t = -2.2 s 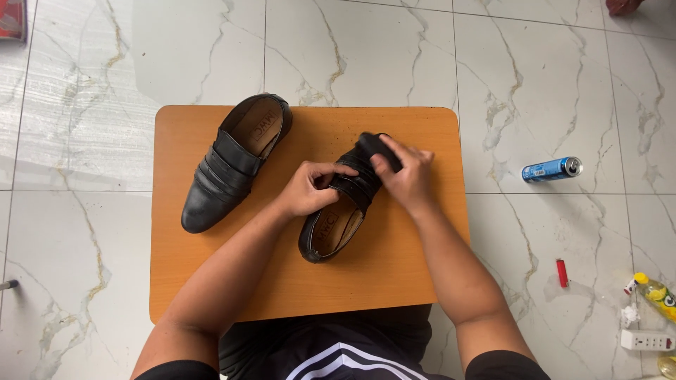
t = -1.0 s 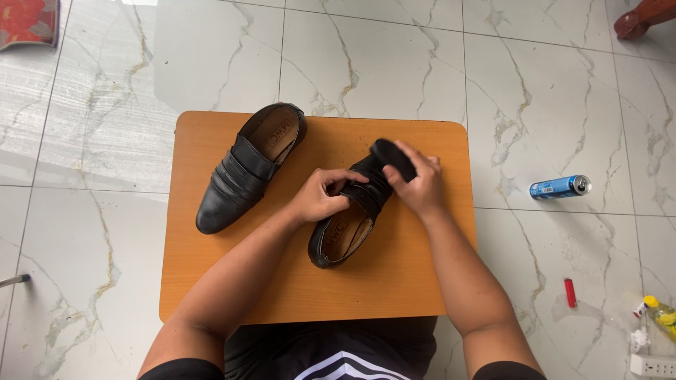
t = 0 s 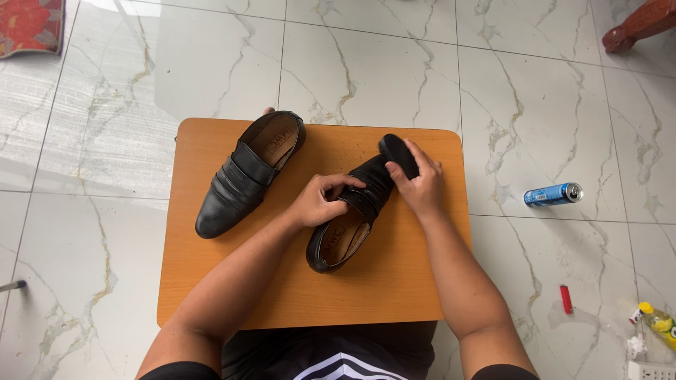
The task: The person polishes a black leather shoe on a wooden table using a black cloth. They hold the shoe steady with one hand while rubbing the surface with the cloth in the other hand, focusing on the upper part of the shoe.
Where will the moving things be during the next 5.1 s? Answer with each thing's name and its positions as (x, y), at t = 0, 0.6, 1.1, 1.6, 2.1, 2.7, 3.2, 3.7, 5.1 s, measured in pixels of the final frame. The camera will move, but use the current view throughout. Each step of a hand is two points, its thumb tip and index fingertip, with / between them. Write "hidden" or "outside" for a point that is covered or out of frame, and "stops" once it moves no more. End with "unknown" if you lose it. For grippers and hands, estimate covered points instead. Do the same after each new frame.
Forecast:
black oval shoe brush: (398, 156) (390, 165) (395, 162) (396, 159) (393, 165) (389, 167) (387, 173) (383, 178) (394, 165)
right hand: (389, 165)/(405, 139) (381, 177)/(394, 149) (386, 169)/(395, 144) (389, 164)/(397, 144) (384, 175)/(395, 151) (381, 177)/(391, 154) (380, 185)/(390, 156) (376, 190)/(383, 163) (386, 172)/(397, 150)

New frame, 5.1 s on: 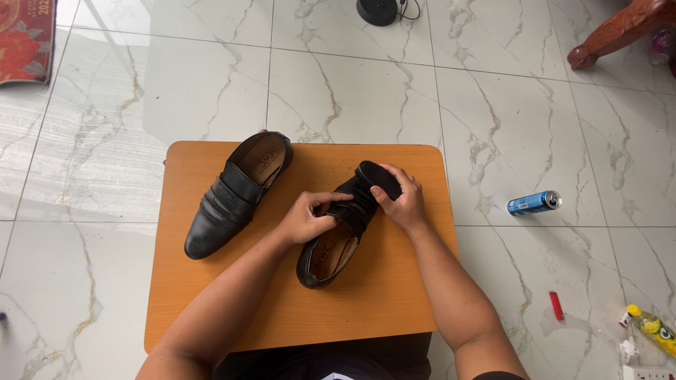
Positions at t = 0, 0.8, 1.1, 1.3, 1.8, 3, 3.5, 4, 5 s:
black oval shoe brush: (378, 179) (368, 191) (373, 185) (381, 176) (368, 186) (382, 175) (378, 182) (376, 181) (371, 178)
left hand: (339, 219)/(354, 196) (337, 220)/(350, 198) (338, 219)/(350, 198) (338, 219)/(351, 197) (335, 220)/(345, 199) (336, 218)/(336, 204) (337, 218)/(333, 211) (329, 209)/(318, 209) (328, 215)/(318, 202)
right hand: (370, 187)/(380, 165) (361, 205)/(367, 175) (365, 197)/(375, 170) (372, 187)/(383, 162) (359, 199)/(370, 171) (374, 187)/(386, 162) (370, 195)/(379, 167) (369, 193)/(376, 167) (365, 186)/(369, 166)

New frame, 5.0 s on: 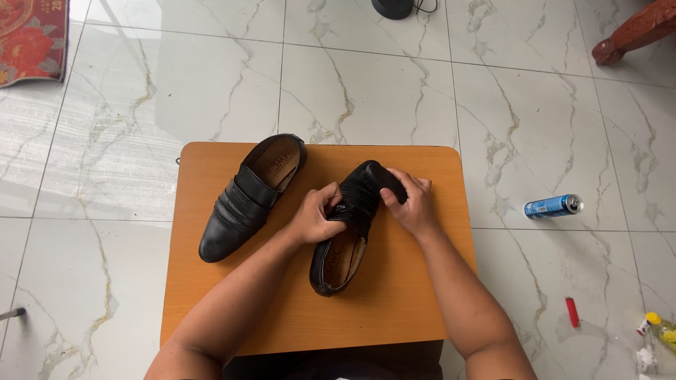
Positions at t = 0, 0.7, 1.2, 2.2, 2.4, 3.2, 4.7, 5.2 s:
right hand: (381, 192)/(385, 169) (384, 187)/(386, 166) (374, 204)/(377, 177) (372, 201)/(381, 174) (382, 183)/(391, 162) (380, 190)/(386, 168) (372, 201)/(384, 171) (378, 190)/(388, 166)

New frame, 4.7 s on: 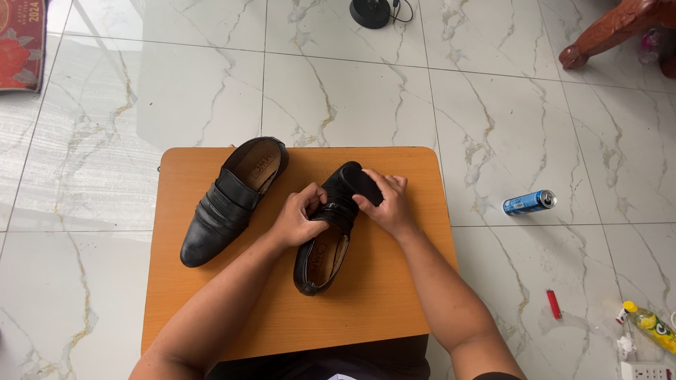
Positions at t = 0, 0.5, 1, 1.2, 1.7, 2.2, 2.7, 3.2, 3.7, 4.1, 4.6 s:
right hand: (352, 200)/(364, 171) (358, 190)/(368, 167) (354, 204)/(361, 178) (355, 199)/(365, 172) (361, 189)/(366, 169) (356, 206)/(361, 179) (354, 206)/(362, 176) (361, 189)/(368, 168) (355, 200)/(362, 177) (356, 206)/(362, 179) (356, 193)/(360, 173)

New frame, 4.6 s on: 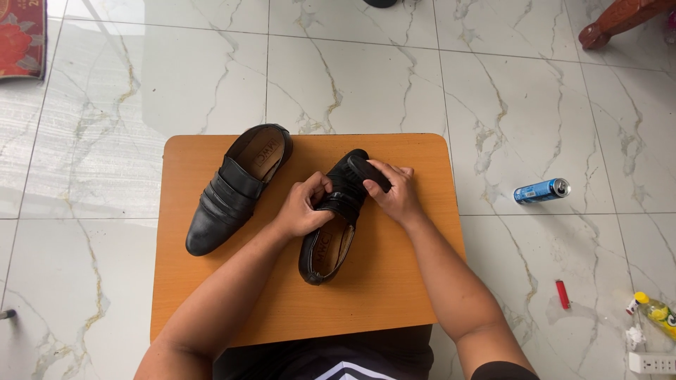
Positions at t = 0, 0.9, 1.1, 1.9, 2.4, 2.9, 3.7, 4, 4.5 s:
right hand: (362, 183)/(366, 161) (361, 186)/(366, 162) (365, 192)/(363, 172) (362, 181)/(369, 158) (365, 181)/(371, 160) (363, 193)/(367, 165) (360, 198)/(366, 169) (360, 197)/(367, 167) (360, 189)/(368, 163)

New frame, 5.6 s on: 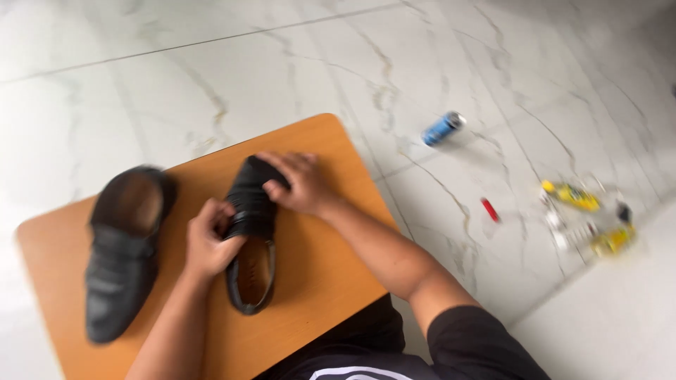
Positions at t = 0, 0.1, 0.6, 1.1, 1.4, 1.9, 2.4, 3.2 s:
black oval shoe brush: (268, 174) (270, 171) (267, 192) (270, 172) (265, 184) (269, 191) (268, 179) (267, 180)
right hand: (266, 186)/(259, 153) (269, 183)/(261, 154) (269, 204)/(256, 177) (267, 180)/(259, 157) (262, 195)/(251, 169) (267, 204)/(254, 181) (264, 188)/(252, 167) (263, 191)/(255, 168)

